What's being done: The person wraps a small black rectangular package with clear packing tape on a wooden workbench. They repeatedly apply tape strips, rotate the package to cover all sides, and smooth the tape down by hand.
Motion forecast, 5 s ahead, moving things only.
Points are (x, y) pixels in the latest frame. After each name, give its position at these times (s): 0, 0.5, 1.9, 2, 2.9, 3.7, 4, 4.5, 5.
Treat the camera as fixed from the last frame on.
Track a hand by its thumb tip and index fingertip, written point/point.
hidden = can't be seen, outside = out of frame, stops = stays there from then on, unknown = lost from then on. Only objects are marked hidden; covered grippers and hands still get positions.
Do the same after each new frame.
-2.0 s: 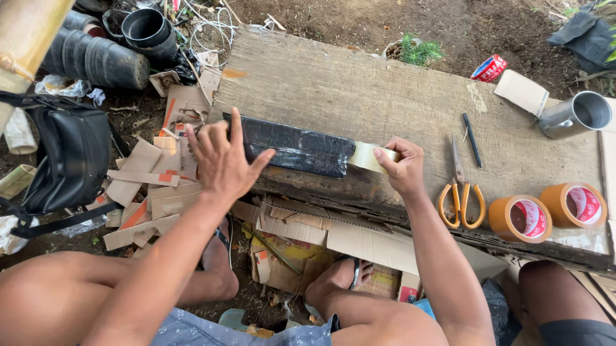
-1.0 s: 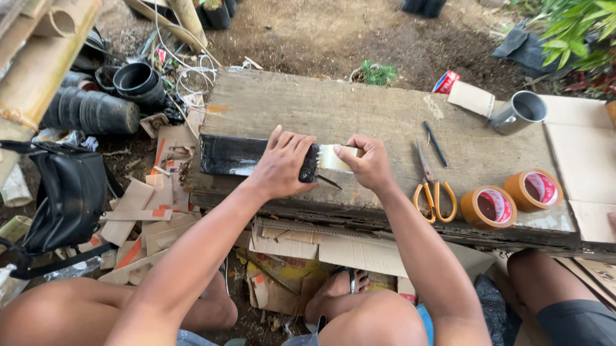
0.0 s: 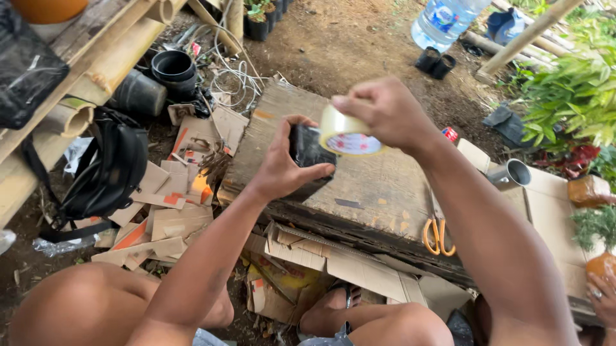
black plastic-wrapped rectangular package: (308, 161) (314, 159) (303, 154) (306, 152) (289, 165) (272, 169) (280, 173) (291, 167) (288, 166)
roll of clear packing tape: (352, 132) (372, 155) (343, 162) (337, 160) (260, 140) (285, 159) (284, 159) (338, 160) (360, 167)
left hand: (331, 170)/(308, 122) (333, 174)/(309, 116) (311, 168)/(305, 118) (307, 165)/(300, 116) (265, 171)/(246, 123) (248, 160)/(243, 136) (243, 138)/(248, 143) (251, 137)/(248, 142) (247, 134)/(244, 138)
right hand: (336, 100)/(344, 120) (367, 126)/(366, 145) (341, 136)/(338, 154) (332, 132)/(331, 152) (337, 147)/(338, 165) (288, 178)/(296, 163) (283, 181)/(296, 164) (332, 156)/(351, 166) (360, 163)/(367, 172)

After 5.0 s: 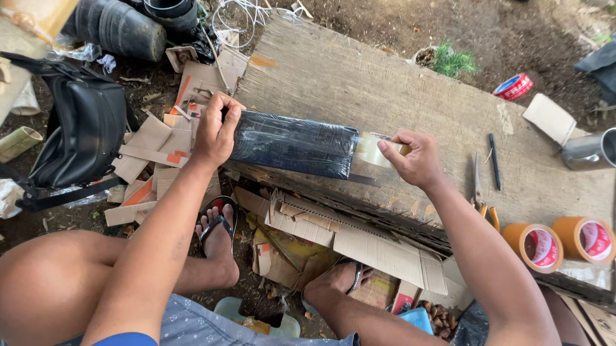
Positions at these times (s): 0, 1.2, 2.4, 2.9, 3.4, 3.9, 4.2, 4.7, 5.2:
black plastic-wrapped rectangular package: (291, 145) (295, 145) (296, 147) (299, 145) (300, 147) (302, 149) (301, 149) (309, 146) (309, 146)
roll of clear packing tape: (381, 150) (398, 157) (390, 153) (399, 159) (397, 158) (400, 153) (412, 156) (411, 161) (406, 165)
left hand: (238, 107)/(237, 111) (245, 108)/(241, 110) (244, 109)/(238, 111) (248, 111)/(244, 112) (263, 116)/(260, 120) (264, 117)/(260, 114) (250, 143)/(237, 131) (252, 138)/(255, 130) (242, 147)/(255, 129)
right hand: (381, 145)/(390, 155) (398, 146)/(407, 159) (388, 147)/(400, 159) (398, 151)/(407, 161) (393, 151)/(403, 160) (391, 144)/(403, 157) (405, 143)/(418, 157) (405, 151)/(417, 164) (402, 157)/(412, 168)

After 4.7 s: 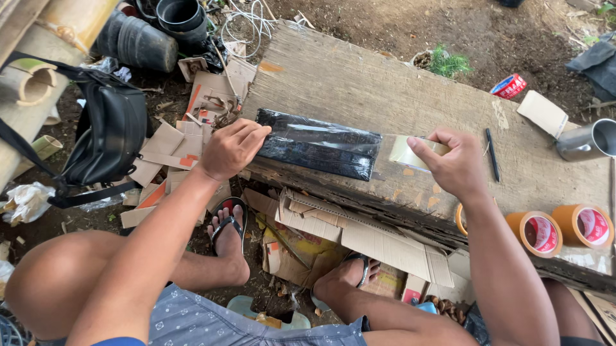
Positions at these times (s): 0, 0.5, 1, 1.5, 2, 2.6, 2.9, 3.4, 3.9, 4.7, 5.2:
black plastic-wrapped rectangular package: (318, 144) (318, 144) (319, 150) (319, 150) (321, 151) (320, 150) (323, 150) (318, 150) (329, 147) (329, 147) (342, 141)
roll of clear packing tape: (417, 154) (412, 158) (409, 170) (405, 169) (404, 169) (403, 165) (406, 167) (404, 169) (414, 168) (424, 167) (449, 148)
left hand: (264, 136)/(268, 128) (255, 144)/(267, 127) (277, 107)/(278, 106) (284, 112)/(280, 114) (285, 112)/(279, 114) (280, 107)/(271, 99) (276, 108)/(278, 96) (280, 131)/(280, 118) (331, 160)/(327, 111) (401, 201)/(414, 139) (398, 175)/(395, 104)
right hand: (411, 144)/(423, 156) (408, 151)/(417, 161) (406, 161)/(416, 174) (404, 162)/(413, 174) (402, 160)/(410, 173) (396, 156)/(409, 168) (398, 157)/(411, 167) (399, 158)/(415, 170) (411, 156)/(427, 167) (416, 156)/(432, 168) (433, 137)/(463, 141)

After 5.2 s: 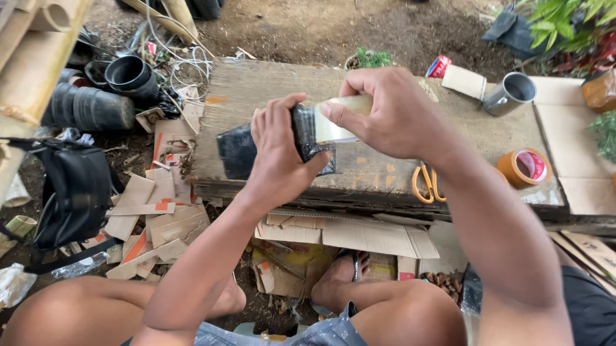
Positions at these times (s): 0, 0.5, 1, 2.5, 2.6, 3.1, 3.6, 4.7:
black plastic-wrapped rectangular package: (274, 144) (241, 165) (290, 148) (268, 155) (273, 150) (260, 153) (258, 123) (258, 123)
roll of clear packing tape: (345, 119) (161, 135) (310, 121) (303, 156) (301, 166) (292, 173) (289, 183) (264, 182)
left hand: (323, 157)/(298, 97) (215, 164)/(211, 125) (295, 159)/(267, 100) (265, 144)/(315, 102) (264, 144)/(314, 103) (271, 160)/(308, 110) (289, 194)/(290, 142) (277, 196)/(271, 142)
right hand: (327, 113)/(356, 112) (124, 117)/(169, 114) (290, 97)/(315, 114) (314, 153)/(309, 150) (316, 155)/(306, 153) (300, 185)/(293, 161) (308, 213)/(295, 180) (346, 166)/(343, 158)

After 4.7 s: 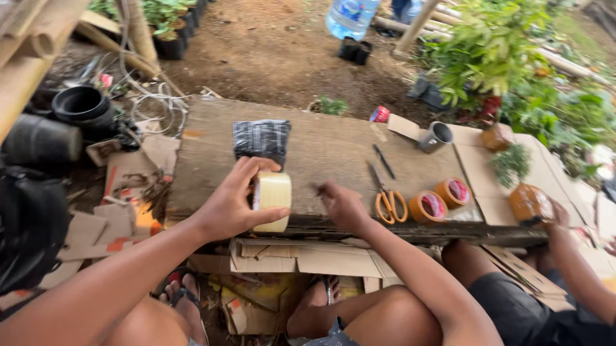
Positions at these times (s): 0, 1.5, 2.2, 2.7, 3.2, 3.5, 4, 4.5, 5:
black plastic-wrapped rectangular package: (262, 149) (256, 164) (262, 168) (246, 174) (246, 174) (269, 185) (350, 194) (279, 166) (253, 171)
roll of clear packing tape: (271, 202) (266, 220) (217, 223) (192, 205) (191, 212) (206, 238) (151, 241) (159, 234) (189, 224)
left hand: (284, 213)/(276, 168) (282, 237)/(282, 193) (223, 238)/(232, 172) (201, 224)/(222, 140) (204, 237)/(227, 148) (215, 261)/(233, 160) (172, 255)/(184, 189) (181, 243)/(193, 161) (206, 236)/(216, 147)
right hand: (324, 196)/(322, 190) (265, 171)/(267, 143) (267, 182)/(273, 138) (302, 163)/(311, 152) (273, 201)/(306, 140) (271, 194)/(295, 139) (401, 144)/(357, 132) (291, 155)/(329, 110) (245, 182)/(277, 108)

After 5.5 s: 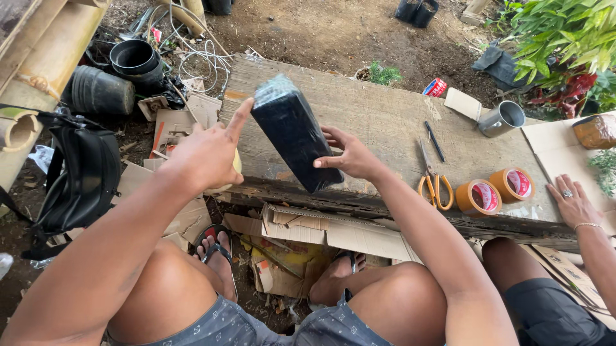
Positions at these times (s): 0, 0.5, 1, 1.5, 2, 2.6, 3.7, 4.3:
black plastic-wrapped rectangular package: (296, 135) (278, 127) (289, 155) (288, 152) (289, 153) stops
roll of clear packing tape: (227, 171) (178, 156) (242, 190) (290, 160) (319, 180) (316, 197) (318, 185) (318, 182)
left hand: (240, 183)/(243, 99) (229, 177)/(212, 114) (253, 213)/(278, 152) (303, 159)/(284, 113) (325, 162)/(309, 128) (310, 155)/(307, 125) (307, 144)/(302, 118) (299, 169)/(313, 140)
right hand: (315, 165)/(318, 126) (305, 180)/(321, 127) (328, 173)/(322, 142) (326, 169)/(326, 132) (330, 198)/(325, 191) (319, 187)/(315, 195) (322, 177)/(314, 185) (323, 174)/(314, 181)

